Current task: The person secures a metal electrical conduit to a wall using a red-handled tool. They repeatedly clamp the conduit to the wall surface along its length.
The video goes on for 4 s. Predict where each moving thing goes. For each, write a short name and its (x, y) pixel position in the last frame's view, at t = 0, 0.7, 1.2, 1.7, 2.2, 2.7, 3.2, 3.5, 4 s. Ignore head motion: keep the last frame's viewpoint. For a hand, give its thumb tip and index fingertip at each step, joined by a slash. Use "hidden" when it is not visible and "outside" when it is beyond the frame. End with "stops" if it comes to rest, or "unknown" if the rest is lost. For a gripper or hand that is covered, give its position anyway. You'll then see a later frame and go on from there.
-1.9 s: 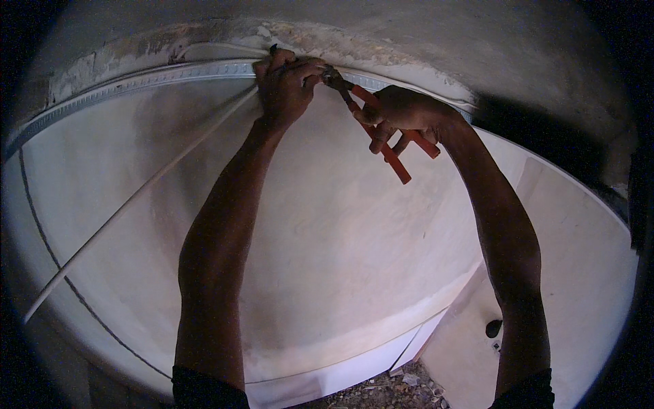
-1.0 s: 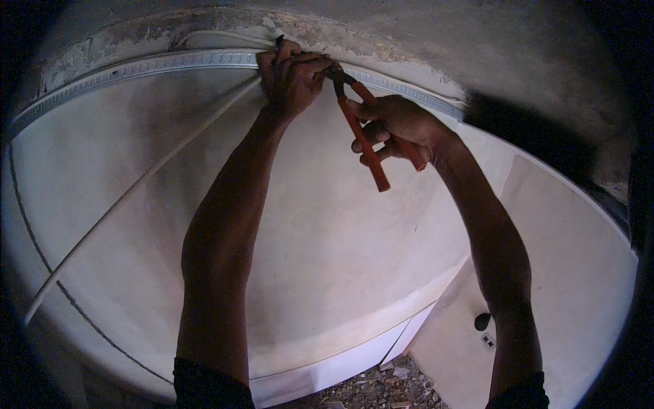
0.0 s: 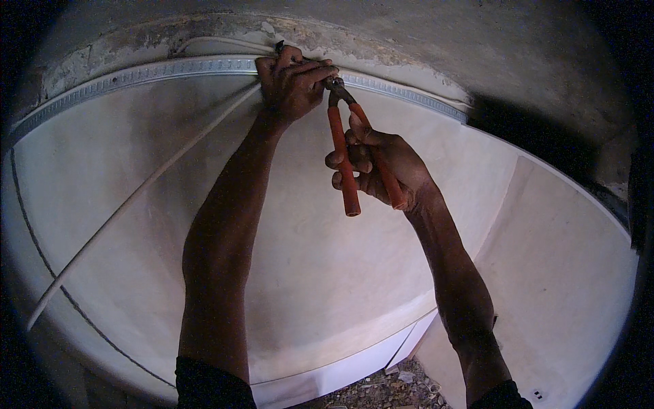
orange-handled pincer pliers: (345, 123) (340, 126) (339, 127) (329, 133) (328, 133) (326, 138) (332, 145) (336, 139) (339, 136)
left hand: (322, 83)/(334, 70) (316, 79)/(314, 72) (315, 63)/(317, 78) (310, 71)/(313, 80) (301, 64)/(306, 75) (308, 72)/(307, 75) stops
right hand: (357, 127)/(342, 134) (338, 143)/(335, 150) (329, 143)/(328, 156) (322, 141)/(314, 158) (323, 135)/(309, 155) (313, 142)/(302, 162) (338, 155)/(311, 154) (346, 141)/(327, 146) (345, 139)/(335, 146)

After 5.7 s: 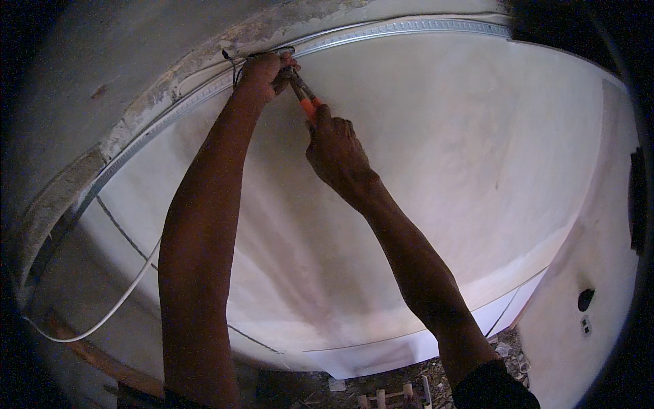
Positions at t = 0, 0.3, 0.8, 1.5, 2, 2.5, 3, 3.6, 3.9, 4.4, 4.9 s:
orange-handled pincer pliers: (310, 105) (312, 108) (305, 117) (305, 124) (316, 135) (307, 112) (306, 112) (306, 113) (300, 114) (304, 116) (307, 118)
right hand: (315, 128)/(323, 114) (314, 136)/(325, 123) (293, 142)/(311, 138) (300, 150)/(310, 140) (304, 153)/(303, 148) (299, 123)/(299, 123) (296, 118)/(296, 123) (292, 124)/(295, 134) (291, 124)/(289, 137) (289, 137)/(299, 143) (292, 146)/(305, 148)

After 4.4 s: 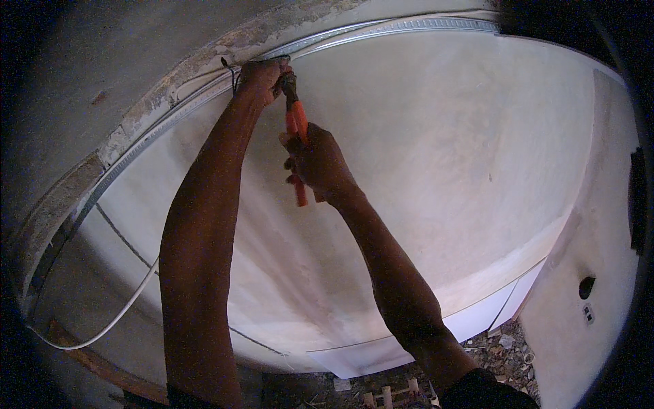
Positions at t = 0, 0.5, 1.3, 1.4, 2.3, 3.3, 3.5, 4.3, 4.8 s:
orange-handled pincer pliers: (297, 118) (301, 119) (291, 123) (287, 127) (372, 145) (287, 138) (278, 136) (268, 134) (265, 134)
white electrical cable with black wire ends: (144, 283) (144, 283) (144, 283) (144, 283) (157, 258) (141, 266) (140, 269) (134, 285) (131, 287)
left hand: (287, 60)/(285, 59) (287, 65)/(287, 63) (291, 62)/(288, 61) (287, 61)/(286, 62) (228, 109)/(222, 102) (252, 94)/(255, 93) (252, 93)/(256, 89) (250, 89)/(256, 87) (248, 89)/(255, 86)
right hand: (284, 138)/(294, 143) (287, 147)/(300, 149) (297, 133)/(284, 142) (280, 144)/(275, 148) (353, 172)/(357, 161) (281, 151)/(284, 154) (268, 145)/(273, 152) (260, 146)/(258, 147) (256, 139)/(256, 155)

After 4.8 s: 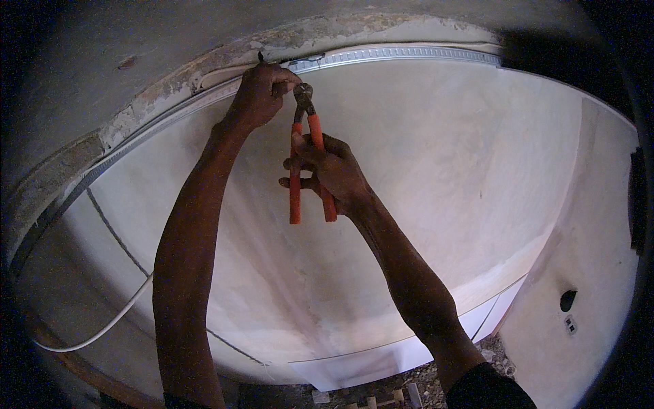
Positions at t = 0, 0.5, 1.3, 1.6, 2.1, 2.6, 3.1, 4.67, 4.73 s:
orange-handled pincer pliers: (310, 130) (322, 136) (368, 99) (355, 68) (349, 68) (348, 62) (332, 51) (354, 53) (354, 55)
white electrical cable with black wire ends: (144, 285) (139, 292) (141, 288) (152, 267) (149, 264) (155, 256) (154, 258) (144, 272) (148, 270)
left hand: (289, 82)/(296, 81) (290, 89)/(294, 86) (291, 65)/(296, 61) (302, 61)/(305, 57) (301, 63)/(308, 62) (305, 67)/(307, 64) (302, 65)/(302, 57) (321, 66)/(314, 61) (321, 65)/(315, 61)
right hand: (302, 133)/(295, 151) (308, 146)/(320, 164) (354, 119)/(354, 109) (327, 76)/(338, 77) (324, 73)/(334, 72) (324, 74)/(338, 67) (324, 71)/(336, 47) (326, 62)/(342, 63) (326, 61)/(342, 63)

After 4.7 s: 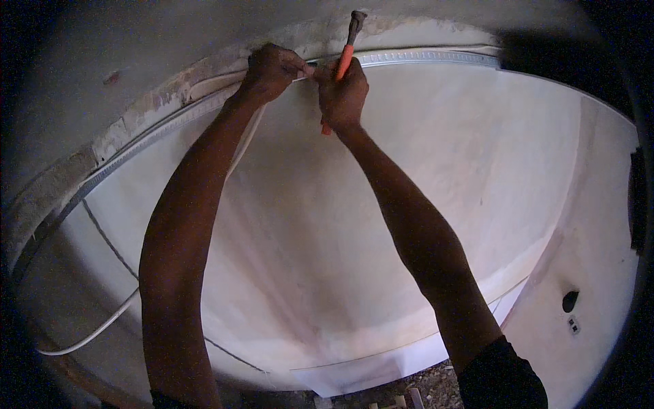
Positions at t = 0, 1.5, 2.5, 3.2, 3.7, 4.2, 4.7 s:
orange-handled pincer pliers: (345, 61) (368, 82) (376, 167) (316, 86) (339, 84) (351, 94) (349, 92)
white electrical cable with black wire ends: (133, 296) (127, 299) (209, 197) (149, 310) (148, 319) stops
left hand: (311, 73)/(305, 68) (306, 71)/(305, 71) (280, 67)/(279, 59) (282, 91)/(284, 91) (284, 89)/(285, 87) stops
right hand: (316, 69)/(333, 70) (370, 103)/(374, 87) (365, 173)/(366, 185) (305, 100)/(309, 98) (331, 101)/(331, 91) (372, 111)/(358, 99) (375, 107)/(359, 95)

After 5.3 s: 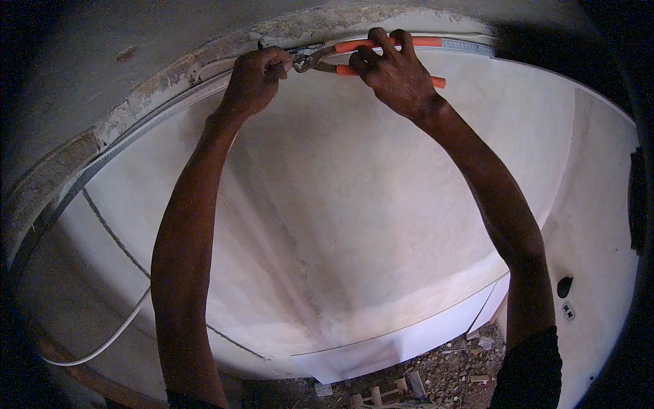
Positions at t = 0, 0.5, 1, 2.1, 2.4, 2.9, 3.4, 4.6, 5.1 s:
orange-handled pincer pliers: (349, 57) (349, 54) (352, 60) (347, 89) (348, 93) (346, 92) (341, 98) (352, 61) (352, 61)
white electrical cable with black wire ends: (145, 296) (145, 294) (142, 301) (211, 194) (203, 213) (194, 232) (192, 234) (199, 211) (196, 219)
left hand: (283, 68)/(288, 63) (287, 66)/(290, 63) (290, 66)/(292, 66) (308, 89)/(285, 85) (306, 95)/(278, 87) (307, 93)/(275, 84) (307, 90)/(280, 83) (282, 61)/(286, 61) (296, 79)/(283, 77)
right hand: (372, 68)/(361, 57) (368, 67)/(364, 53) (374, 71)/(364, 58) (345, 107)/(343, 83) (343, 110)/(343, 89) (341, 111)/(342, 91) (335, 115)/(337, 97) (370, 74)/(360, 62) (370, 75)/(360, 58)

